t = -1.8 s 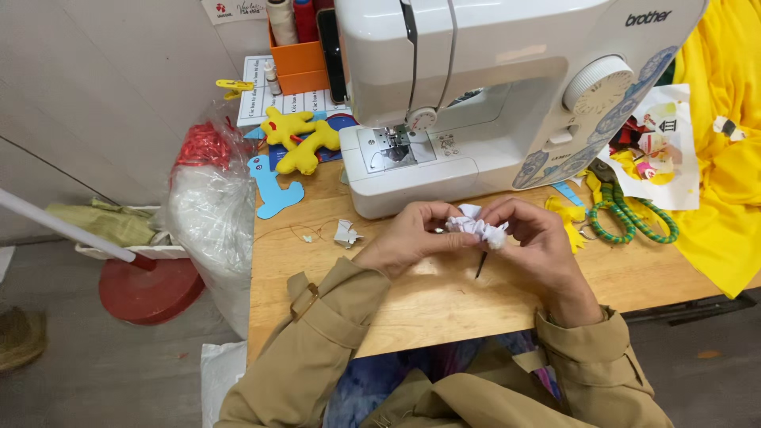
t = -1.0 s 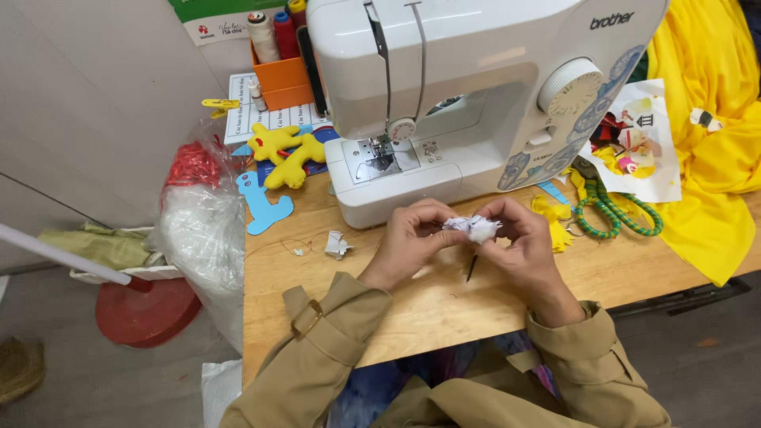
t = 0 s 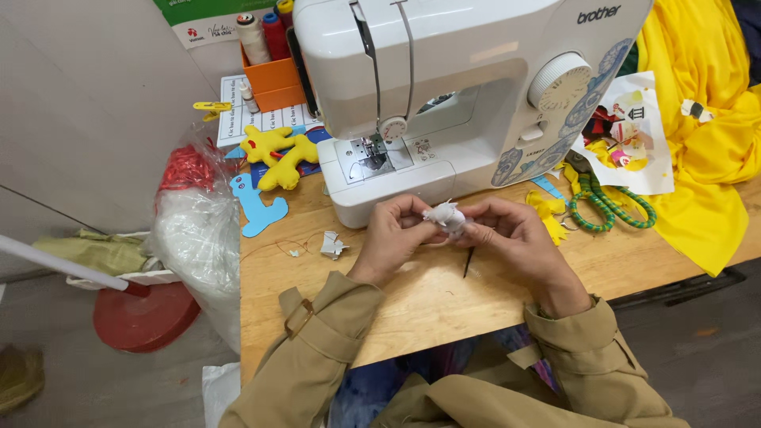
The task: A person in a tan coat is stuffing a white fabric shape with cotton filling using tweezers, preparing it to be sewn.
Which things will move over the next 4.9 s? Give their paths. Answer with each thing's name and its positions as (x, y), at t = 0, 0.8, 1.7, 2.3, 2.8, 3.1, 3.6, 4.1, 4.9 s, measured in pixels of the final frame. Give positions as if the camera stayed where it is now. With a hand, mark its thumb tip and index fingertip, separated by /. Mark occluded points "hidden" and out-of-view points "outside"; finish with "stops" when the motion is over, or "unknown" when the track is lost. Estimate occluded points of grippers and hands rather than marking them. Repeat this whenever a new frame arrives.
white fabric shape: (447, 219) (456, 227) (460, 216) (453, 215) (457, 224) (463, 225) (468, 237) (474, 207) (447, 247)
left hand: (445, 227)/(438, 218) (436, 226)/(439, 225) (445, 225)/(445, 220) (439, 221)/(440, 217) (437, 227)/(442, 221) (445, 229)/(454, 224) (443, 224)/(455, 208) (438, 207)/(436, 200) (460, 251)/(457, 204)
right hand: (464, 226)/(458, 215) (455, 238)/(459, 220) (456, 230)/(463, 213) (456, 231)/(458, 213) (452, 232)/(458, 214) (459, 224)/(466, 207) (459, 217)/(459, 209) (491, 187)/(496, 184) (478, 212)/(479, 181)

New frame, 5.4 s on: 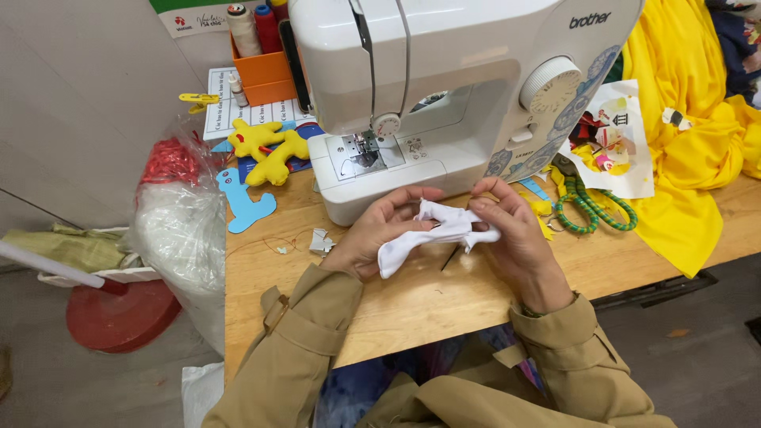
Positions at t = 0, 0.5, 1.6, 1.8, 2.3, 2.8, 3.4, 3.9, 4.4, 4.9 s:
white fabric shape: (438, 232) (448, 243) (445, 229) (457, 205) (463, 205) (459, 210) (458, 200) (461, 211) (449, 231) (456, 205)
left hand: (437, 226)/(440, 189) (443, 232)/(437, 219) (444, 217)/(433, 200) (440, 212)/(429, 196) (454, 227)/(448, 210) (453, 232)/(446, 222) (439, 236)/(452, 236) (437, 233)/(448, 220) (449, 247)/(450, 239) (439, 216)/(445, 209)
right hand: (473, 205)/(471, 188) (472, 204)/(465, 178) (480, 198)/(498, 228) (457, 213)/(466, 224) (457, 218)/(460, 215) (454, 219)/(454, 221) (453, 221)/(454, 225) (455, 209)/(455, 206) (450, 214)/(454, 217) (461, 214)/(461, 210)

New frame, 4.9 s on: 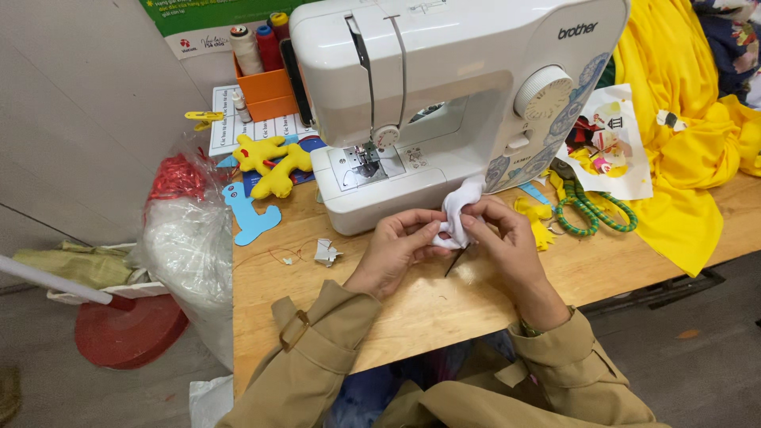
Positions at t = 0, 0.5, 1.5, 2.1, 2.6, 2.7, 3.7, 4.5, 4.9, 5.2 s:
white fabric shape: (458, 212) (454, 205) (454, 191) (461, 189) (474, 192) (482, 195) (469, 218) (465, 209) (459, 214) (459, 223)
left hand: (441, 222)/(447, 215) (446, 229)/(443, 225) (451, 233)/(445, 219) (455, 238)/(453, 219) (447, 235)/(456, 225) (450, 235)/(461, 229) (460, 237)/(467, 242) (456, 229)/(437, 218) (448, 223)/(420, 199) (450, 228)/(428, 195)
right hand: (463, 220)/(463, 216) (470, 212)/(467, 211) (462, 215)/(470, 210) (456, 223)/(462, 222) (467, 210)/(472, 218) (466, 210)/(470, 220) (475, 201)/(457, 209) (466, 212)/(482, 204) (468, 218)/(486, 202) (467, 211)/(472, 193)

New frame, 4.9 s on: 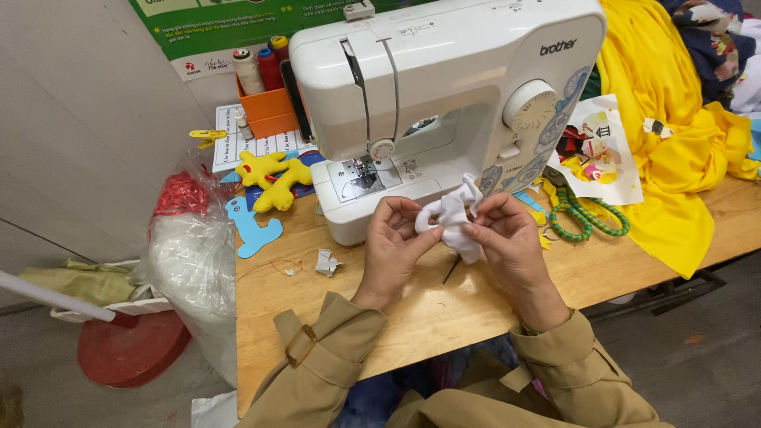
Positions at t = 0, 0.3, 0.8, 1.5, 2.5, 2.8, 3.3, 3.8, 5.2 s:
white fabric shape: (453, 221) (454, 229) (444, 245) (428, 243) (423, 269) (424, 272) (412, 273) (417, 285) (432, 245)
left hand: (443, 229)/(416, 207) (445, 234)/(423, 203) (432, 231)/(438, 217) (421, 236)/(408, 216) (422, 267)/(426, 235) (422, 272)/(421, 230) (418, 264)/(417, 229) (445, 260)/(434, 225) (392, 242)/(394, 233)
right hand: (462, 224)/(479, 208) (462, 218)/(466, 200) (479, 203)/(479, 190) (459, 272)/(459, 236) (441, 249)/(435, 217) (453, 235)/(462, 228) (457, 248)/(455, 236) (445, 247)/(455, 235) (458, 241)/(465, 240)

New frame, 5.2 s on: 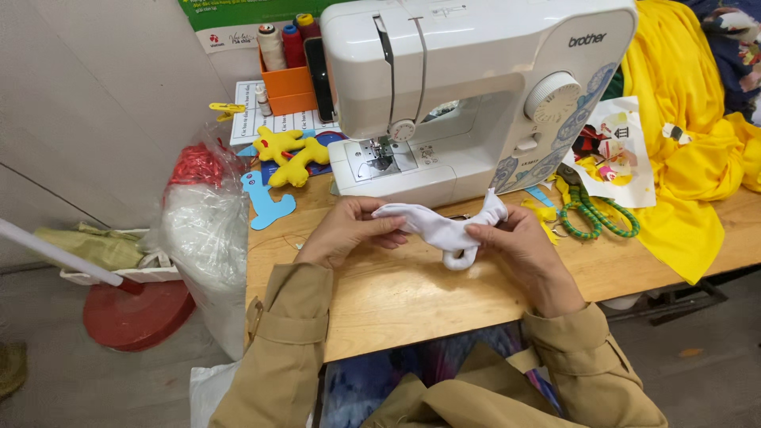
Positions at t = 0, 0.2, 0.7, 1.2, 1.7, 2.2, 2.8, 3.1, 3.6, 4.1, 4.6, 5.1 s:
white fabric shape: (442, 229) (435, 232) (439, 239) (436, 244) (431, 242) stops
left hand: (405, 223)/(406, 215) (402, 211)/(405, 205) (419, 223)/(412, 208) (413, 245)/(407, 224) (235, 253)/(233, 246) (234, 230)/(235, 233) (219, 236)/(234, 222) (199, 224)/(197, 222) (197, 235)/(207, 228) (243, 225)/(238, 223) (201, 212)/(198, 206) (213, 209)/(217, 178)
right hand: (468, 228)/(476, 228) (455, 239)/(463, 236) (458, 238)/(463, 236) (454, 242)/(460, 242) (452, 239)/(458, 243) (454, 239)/(459, 243) (454, 239)/(457, 243) (453, 238)/(456, 241) (452, 239)/(455, 242) stops

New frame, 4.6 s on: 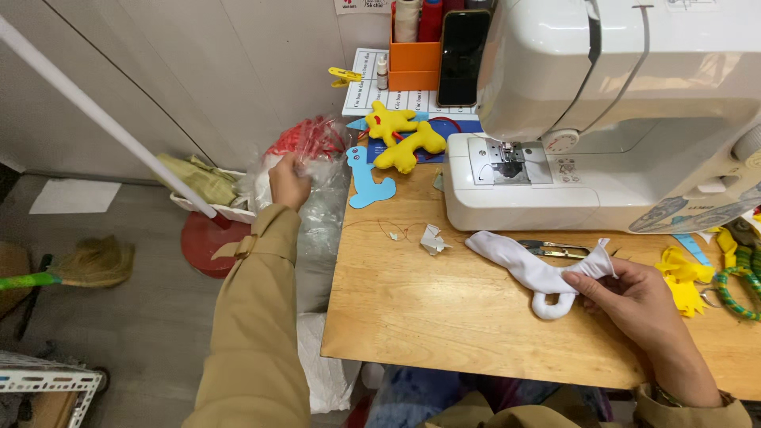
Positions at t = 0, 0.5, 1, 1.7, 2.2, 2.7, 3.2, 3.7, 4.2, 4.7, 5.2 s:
white fabric shape: (537, 270) (539, 271) (540, 271) (542, 276) (545, 252) (538, 252) (535, 251) (531, 253) (533, 251) (578, 242) (597, 241)
large wad of cotton filling: hidden hidden (327, 149) (303, 125) (558, 296) (557, 287) (555, 287) (550, 288) (552, 288) (574, 278) (568, 274)
small tuft of cotton filling: hidden hidden hidden hidden hidden hidden hidden (314, 158) (285, 99) (558, 272) hidden
left hand: (302, 178)/(301, 172) (315, 179)/(324, 148) (339, 154)/(343, 151) (313, 118)/(296, 91) (576, 329)/(569, 283) (320, 145)/(341, 142) (329, 170)/(321, 189) (323, 155)/(304, 167) (289, 99)/(273, 106) (581, 287)/(574, 271) (560, 265)/(559, 245)
right hand: (569, 278)/(568, 279) (569, 281)/(564, 278) (569, 280)/(563, 276) (570, 285)/(564, 279) (559, 311)/(568, 262) (567, 286)/(570, 262) (561, 285)/(560, 263) (559, 286)/(557, 265) (561, 285)/(560, 263) (557, 284)/(574, 258) (638, 249)/(616, 252)

